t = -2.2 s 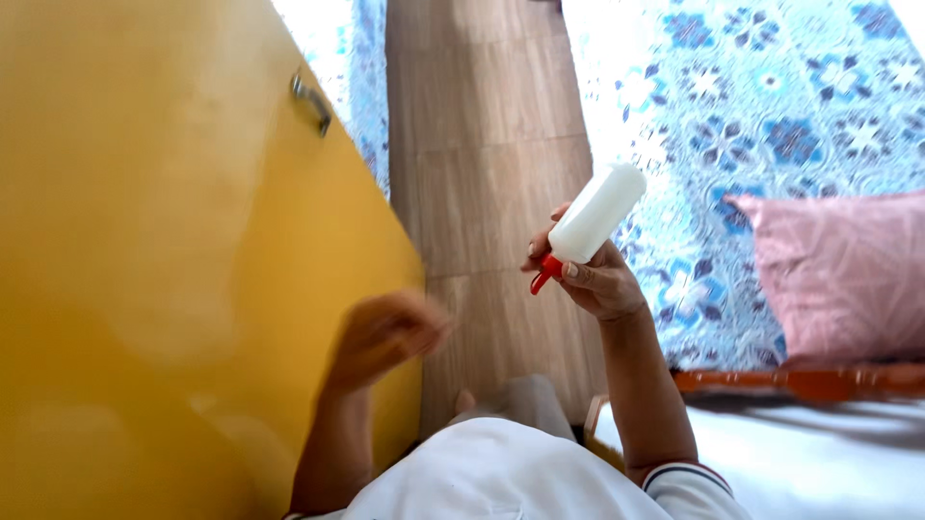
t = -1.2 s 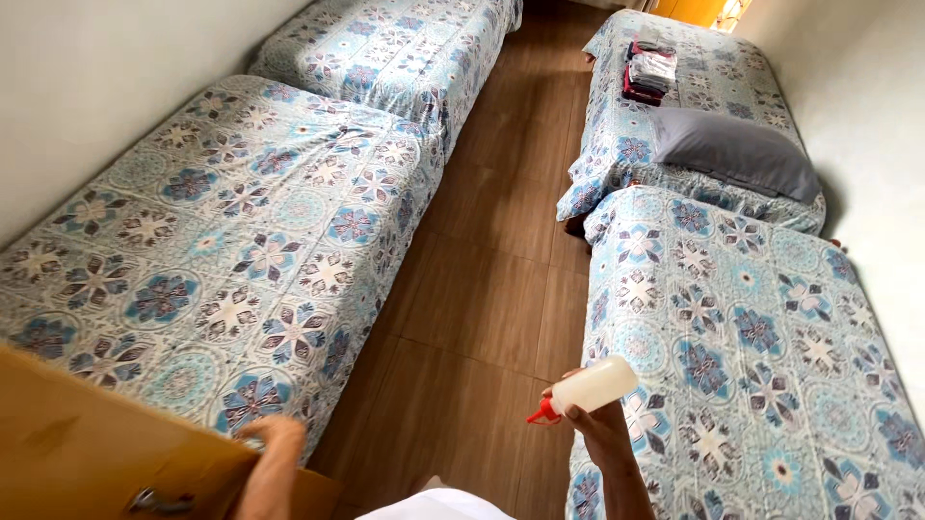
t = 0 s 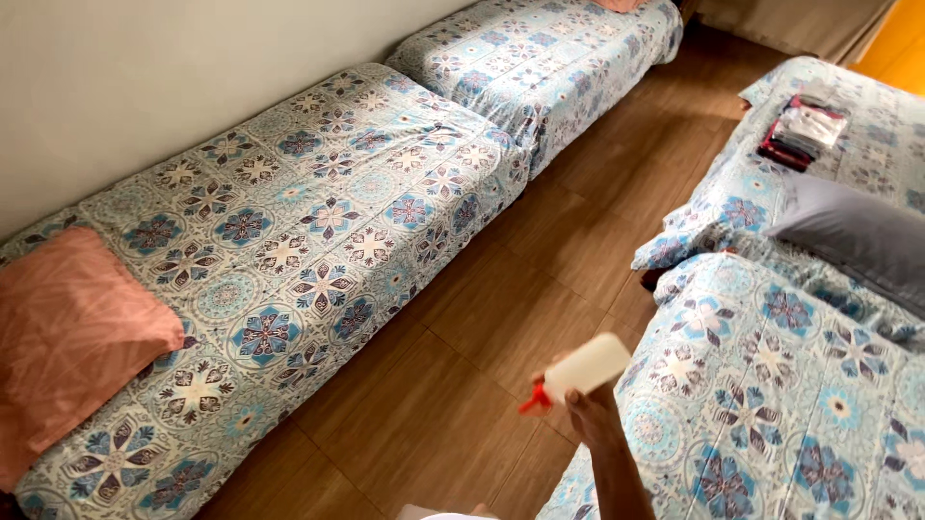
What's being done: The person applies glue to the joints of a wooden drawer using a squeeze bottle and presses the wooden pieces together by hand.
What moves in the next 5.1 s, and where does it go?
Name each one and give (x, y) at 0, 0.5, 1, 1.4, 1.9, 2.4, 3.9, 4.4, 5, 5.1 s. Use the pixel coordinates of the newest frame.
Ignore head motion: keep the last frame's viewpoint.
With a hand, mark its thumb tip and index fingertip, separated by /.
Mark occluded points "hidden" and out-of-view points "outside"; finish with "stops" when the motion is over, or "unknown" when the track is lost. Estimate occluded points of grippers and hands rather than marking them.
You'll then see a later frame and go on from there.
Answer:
white squeeze glue bottle with red nozzle: (581, 371) (506, 320) (488, 314) (572, 254) (631, 189) (640, 100) outside outside outside outside
left hand: (313, 489)/(298, 481) outside outside (360, 400)/(357, 383) (576, 205)/(577, 199) (596, 97)/(596, 91) outside outside outside outside
right hand: (572, 389)/(567, 359) (505, 320)/(492, 304) (477, 315)/(481, 300) (554, 261)/(553, 250) (614, 191)/(617, 182) (650, 109)/(663, 103) outside/(746, 7) outside outside outside

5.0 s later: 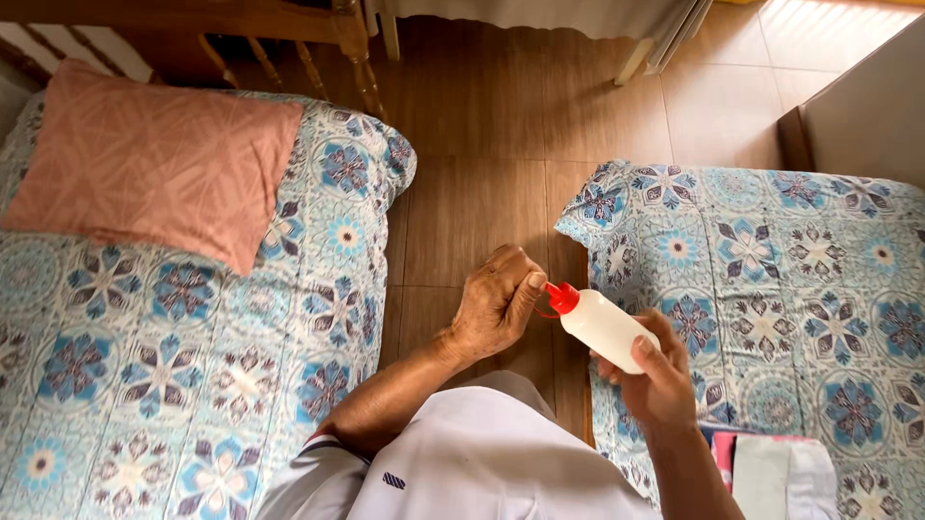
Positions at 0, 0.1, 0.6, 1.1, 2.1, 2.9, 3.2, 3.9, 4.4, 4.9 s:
white squeeze glue bottle with red nozzle: (604, 326) (615, 265) (657, 34) outside outside outside outside outside outside outside
left hand: (543, 273)/(534, 286) (561, 203)/(552, 220) outside outside outside outside outside outside outside outside
right hand: (638, 340)/(630, 317) (650, 278)/(632, 269) (684, 61)/(671, 71) outside outside outside outside outside outside outside

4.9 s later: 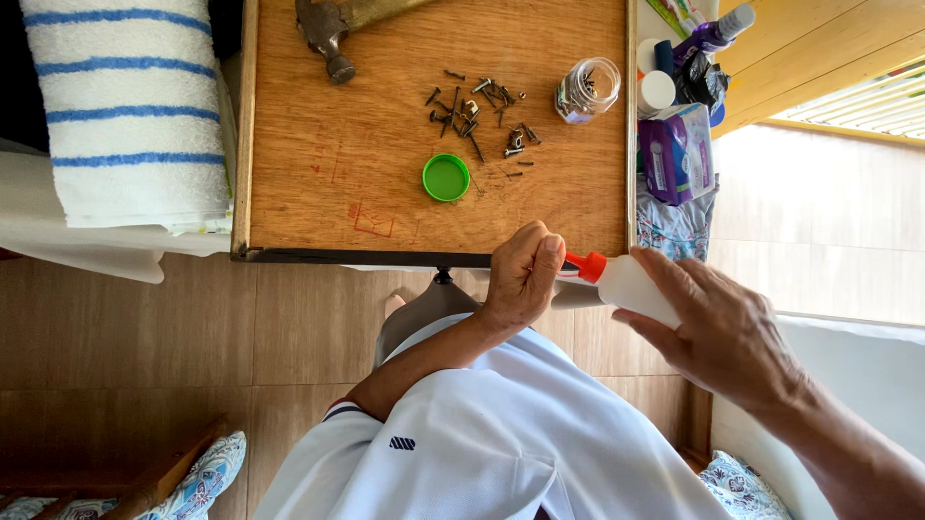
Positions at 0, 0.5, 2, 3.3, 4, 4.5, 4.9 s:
white squeeze glue bottle with red nozzle: (639, 292) (638, 297) (545, 367) (562, 364) (564, 369) (573, 370) (581, 380)
left hand: (557, 237)/(544, 265) (563, 248)/(549, 273) (578, 398)/(576, 374) (590, 380)/(586, 353) (592, 386)/(591, 348) (599, 388)/(598, 364) (618, 415)/(592, 374)
right hand: (621, 315)/(637, 244) (629, 332)/(623, 281) (611, 385)/(621, 359) (618, 345)/(622, 344) (627, 349)/(618, 354) (644, 358)/(627, 355) (640, 351)/(637, 360)

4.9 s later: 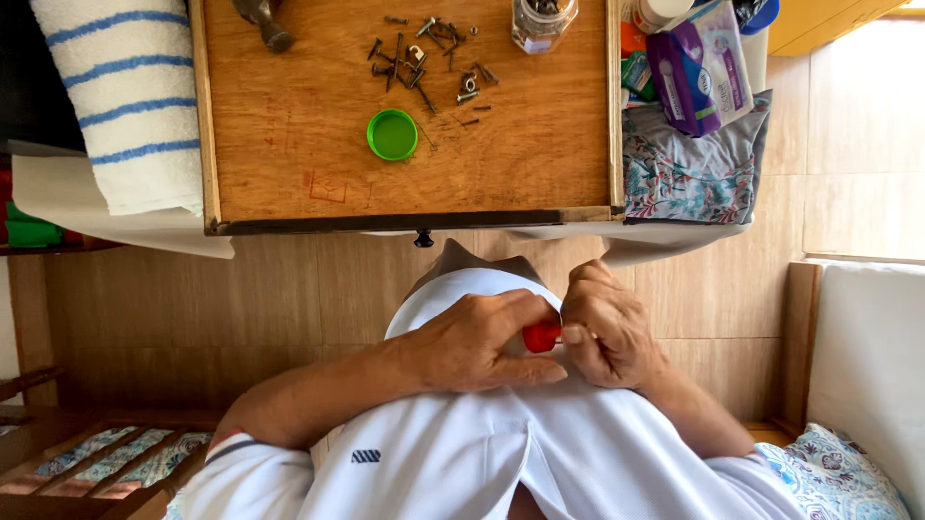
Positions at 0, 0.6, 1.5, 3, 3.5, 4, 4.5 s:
white squeeze glue bottle with red nozzle: (515, 342) (499, 376) (517, 238) (648, 55) (635, 114) (652, 124) (645, 131)
left hand: (552, 380)/(536, 336) (543, 384)/(533, 372) (537, 263)/(544, 223) (686, 110)/(662, 7) (649, 132)/(644, 55) (664, 137)/(639, 75) (658, 138)/(630, 91)
right hand: (576, 309)/(582, 320) (591, 335)/(587, 349) (558, 267)/(557, 244) (629, 146)/(641, 48) (638, 168)/(636, 99) (712, 176)/(722, 111) (737, 179)/(732, 150)

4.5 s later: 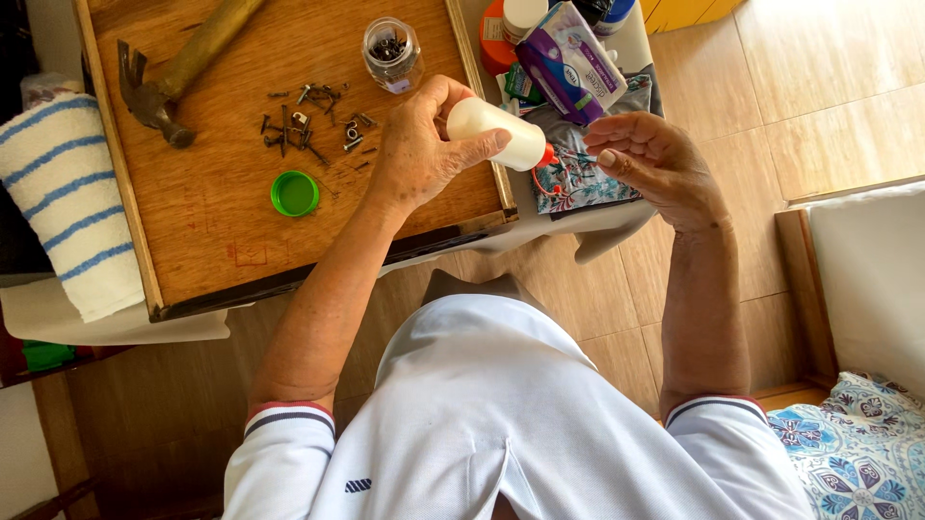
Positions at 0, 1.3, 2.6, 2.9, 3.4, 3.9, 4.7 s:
white squeeze glue bottle with red nozzle: (499, 136) (529, 152) (530, 161) (562, 93) (495, 87) (282, 215) outside
left hand: (508, 140)/(478, 104) (474, 160)/(444, 129) (400, 188)/(379, 166) (392, 197)/(373, 178) (400, 244)/(382, 233) (304, 324)/(281, 316) (124, 408)/(120, 401)
right hand: (603, 156)/(596, 131) (539, 185)/(527, 140) (532, 188)/(521, 146) (545, 140)/(558, 83) (507, 118)/(507, 60) (315, 201)/(282, 112) outside

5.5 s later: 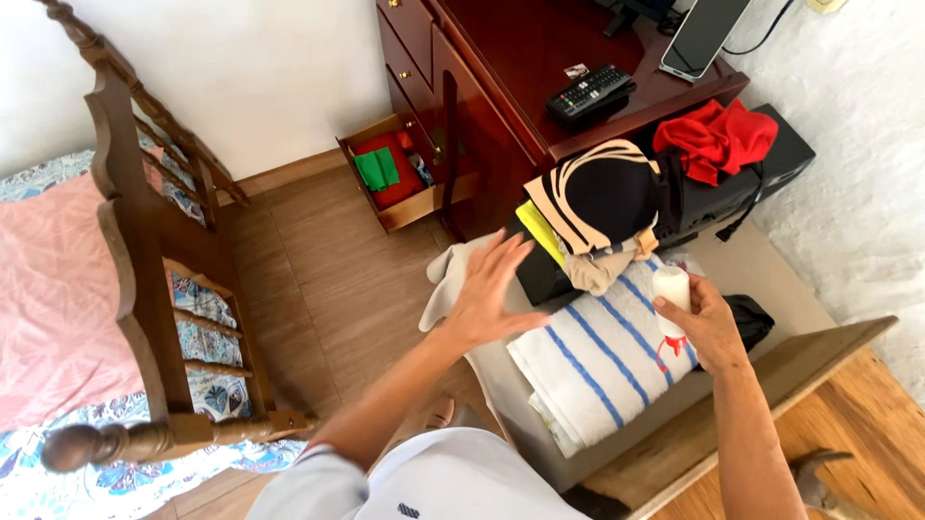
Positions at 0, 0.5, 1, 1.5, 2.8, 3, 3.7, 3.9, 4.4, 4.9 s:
white squeeze glue bottle with red nozzle: (672, 305) (672, 314) (652, 268) (640, 271) (643, 270) (643, 270) (643, 270) (643, 270) hidden hidden
left hand: (549, 324)/(527, 245) (649, 258)/(678, 236) (613, 275)/(623, 251) (613, 272)/(625, 252) (603, 422)/(628, 412) (609, 469)/(634, 459) outside outside outside outside
right hand: (658, 301)/(670, 279) (660, 309)/(676, 293) (643, 274)/(662, 254) (626, 277)/(647, 250) (563, 495)/(570, 449) outside/(593, 504) outside outside outside outside

